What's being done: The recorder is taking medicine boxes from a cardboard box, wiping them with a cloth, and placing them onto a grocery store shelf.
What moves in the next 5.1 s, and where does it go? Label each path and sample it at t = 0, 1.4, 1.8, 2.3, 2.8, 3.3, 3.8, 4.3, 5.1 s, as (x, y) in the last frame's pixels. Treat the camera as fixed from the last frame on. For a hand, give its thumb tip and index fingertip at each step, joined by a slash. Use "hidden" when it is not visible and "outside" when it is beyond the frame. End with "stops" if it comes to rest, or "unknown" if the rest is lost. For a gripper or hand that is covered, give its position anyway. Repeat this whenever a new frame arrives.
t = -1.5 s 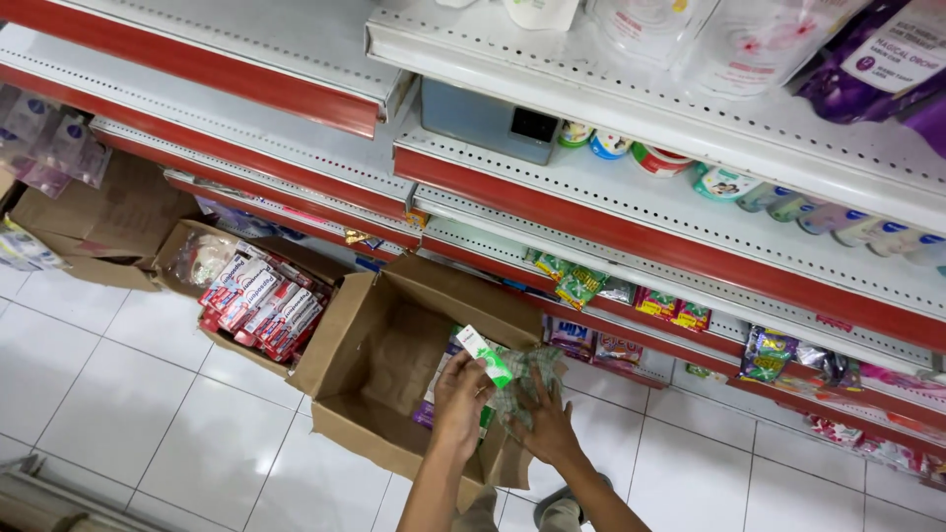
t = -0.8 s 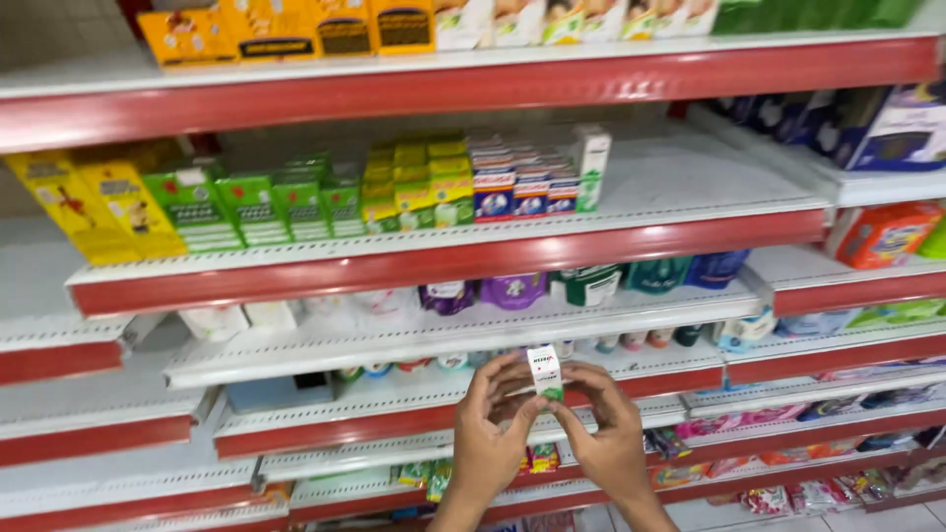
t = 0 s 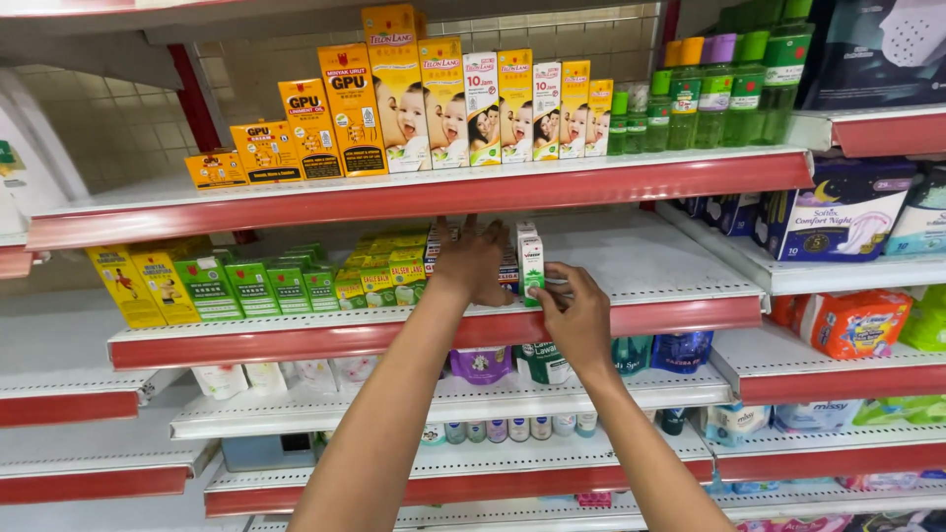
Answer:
left hand: (507, 304)/(501, 226) (514, 300)/(503, 248) (516, 300)/(503, 247) (517, 295)/(506, 245) (521, 292)/(500, 248) (517, 293)/(500, 247) (510, 296)/(501, 250) (508, 297)/(501, 247) (505, 301)/(492, 250)
right hand: (534, 288)/(543, 266) (535, 291)/(536, 285) (533, 290)/(536, 281) (536, 293)/(539, 290) (525, 286)/(532, 295) (521, 288)/(531, 297) (522, 294)/(532, 290) (531, 286)/(531, 219) (522, 282)/(520, 238)

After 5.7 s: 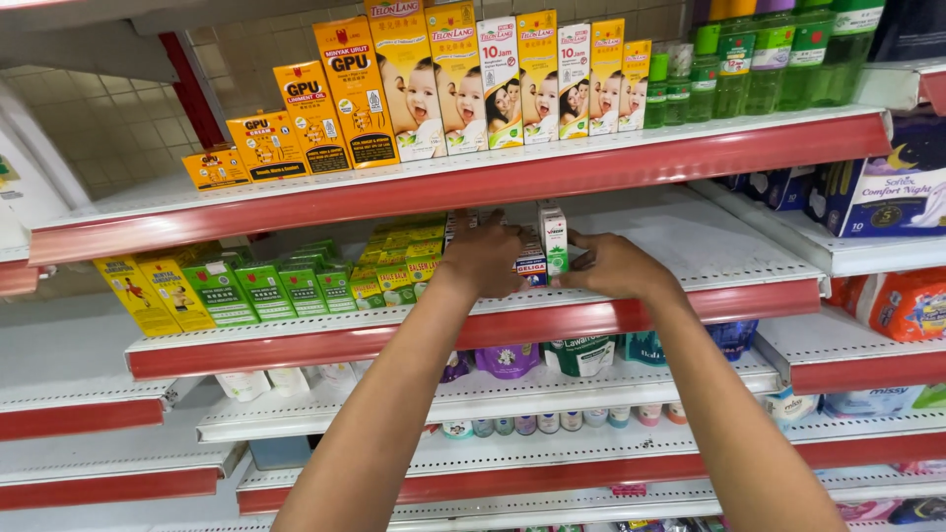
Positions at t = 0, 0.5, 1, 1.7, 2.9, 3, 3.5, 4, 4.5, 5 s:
left hand: (523, 295)/(518, 244) (518, 281)/(520, 257) (521, 280)/(516, 261) (523, 283)/(530, 246) (520, 290)/(515, 265) (515, 296)/(512, 266) (517, 294)/(507, 270) stops
right hand: (556, 284)/(563, 240) (556, 278)/(557, 268) (557, 275)/(560, 267) (559, 277)/(560, 266) (564, 217)/(546, 213) (564, 218)/(546, 214) (547, 182)/(528, 201) (537, 200)/(525, 216) (574, 233)/(556, 225) (549, 281)/(539, 238)

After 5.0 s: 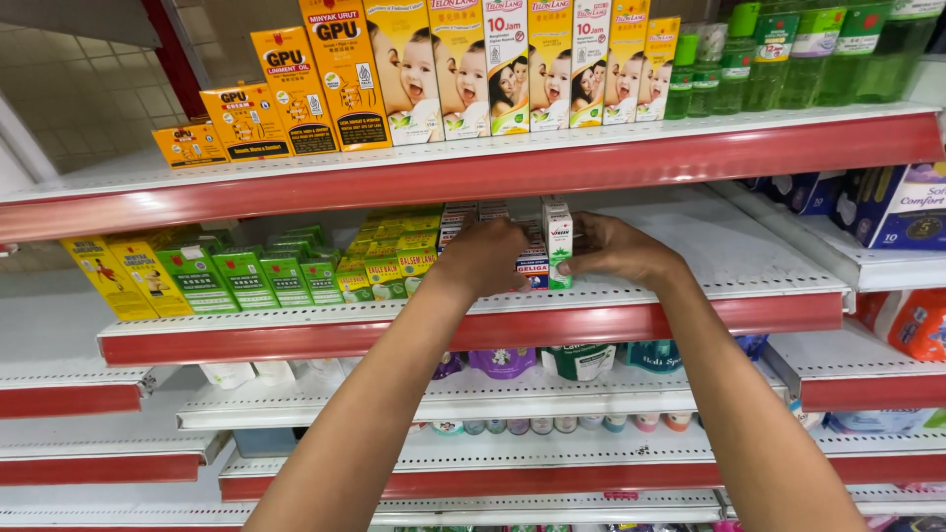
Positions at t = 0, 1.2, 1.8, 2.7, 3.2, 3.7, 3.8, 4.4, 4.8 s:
white and green medicine box: (560, 251) hidden hidden hidden (575, 239) stops
left hand: (524, 295)/(514, 261) outside outside outside outside outside outside outside/(464, 528) outside
right hand: (561, 273)/(552, 227) outside outside outside outside outside outside outside outside

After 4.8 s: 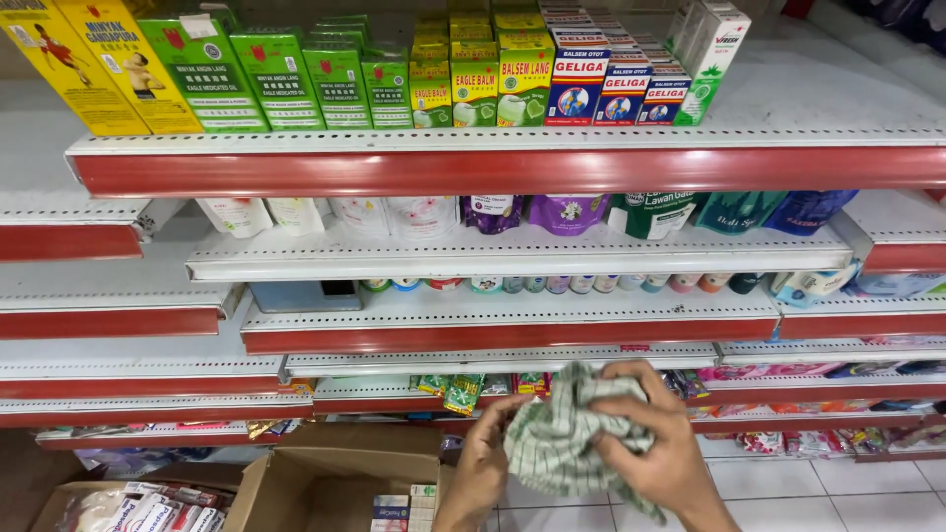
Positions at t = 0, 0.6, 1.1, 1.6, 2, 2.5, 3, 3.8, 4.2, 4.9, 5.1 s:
green checked cloth: (576, 439) (522, 413) (435, 522) (443, 509) (435, 515) (449, 517) stops
white and green medicine box: (501, 431) (451, 429) (322, 499) (390, 522) (357, 527) (465, 442) (784, 205) (782, 89) (789, 91) (779, 89) (778, 84)
left hand: (530, 436)/(527, 398) (437, 421)/(444, 410) (310, 499)/(314, 488) (417, 503)/(409, 495) (380, 528)/(376, 515) (460, 428)/(463, 400) (656, 241)/(659, 198) (674, 141)/(664, 61) stops
right hand: (590, 448)/(576, 420) (529, 435)/(521, 399) outside/(438, 497) (438, 513)/(446, 490) outside/(434, 529) (478, 475)/(486, 442) (713, 243)/(767, 226) (714, 139)/(741, 123) (721, 159)/(753, 141) (716, 166)/(733, 144) (715, 166)/(728, 141)

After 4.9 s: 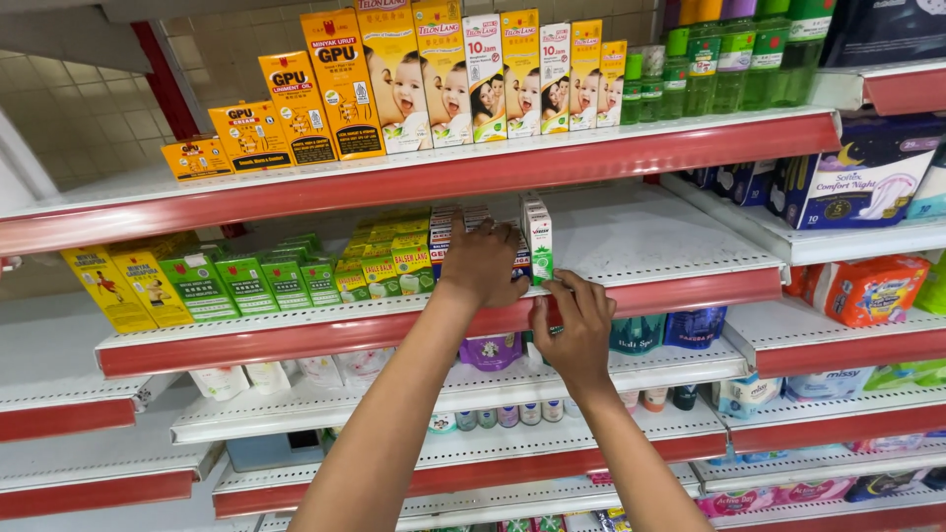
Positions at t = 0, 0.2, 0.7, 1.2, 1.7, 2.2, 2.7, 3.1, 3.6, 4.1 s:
left hand: (522, 284)/(508, 234) (521, 284)/(509, 235) (522, 284)/(511, 233) (520, 272)/(508, 200) outside outside outside outside outside outside
right hand: (540, 300)/(546, 284) (539, 300)/(542, 282) (538, 302)/(541, 280) (548, 302)/(551, 282) outside outside outside outside outside outside/(521, 516)

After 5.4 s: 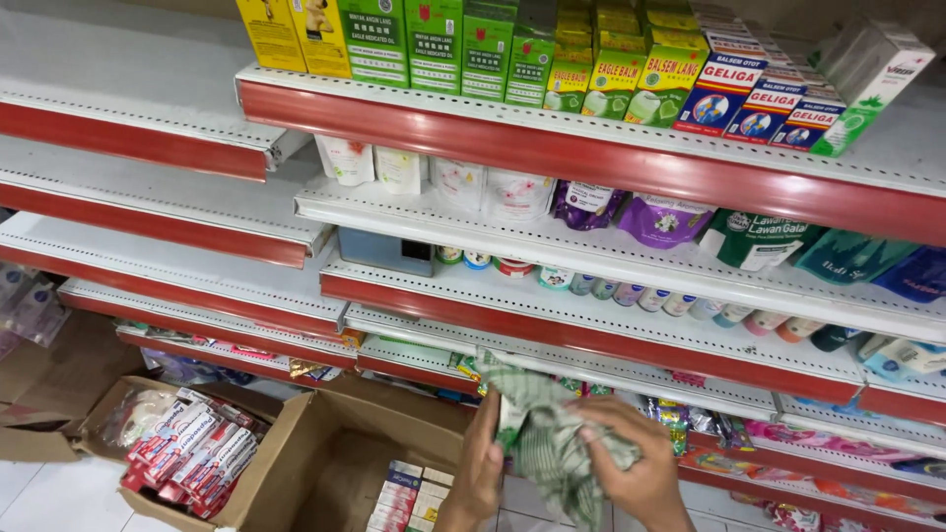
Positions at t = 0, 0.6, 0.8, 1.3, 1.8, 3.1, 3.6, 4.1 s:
green checked cloth: (553, 436) (504, 406) (476, 452) (459, 507) stops
white and green medicine box: (510, 423) (453, 421) (392, 449) (433, 447) (701, 342) hidden hidden hidden
left hand: (490, 446)/(497, 375) (441, 409)/(453, 401) (381, 441)/(394, 434) (429, 448)/(420, 412) (686, 370)/(697, 309) outside outside (928, 30)/outside
right hand: (579, 432)/(570, 410) (498, 435)/(509, 408) (452, 462)/(479, 434) (458, 482)/(456, 463) (682, 376)/(694, 335) (787, 98)/(778, 81) (778, 102)/(766, 83) (788, 101)/(759, 77)

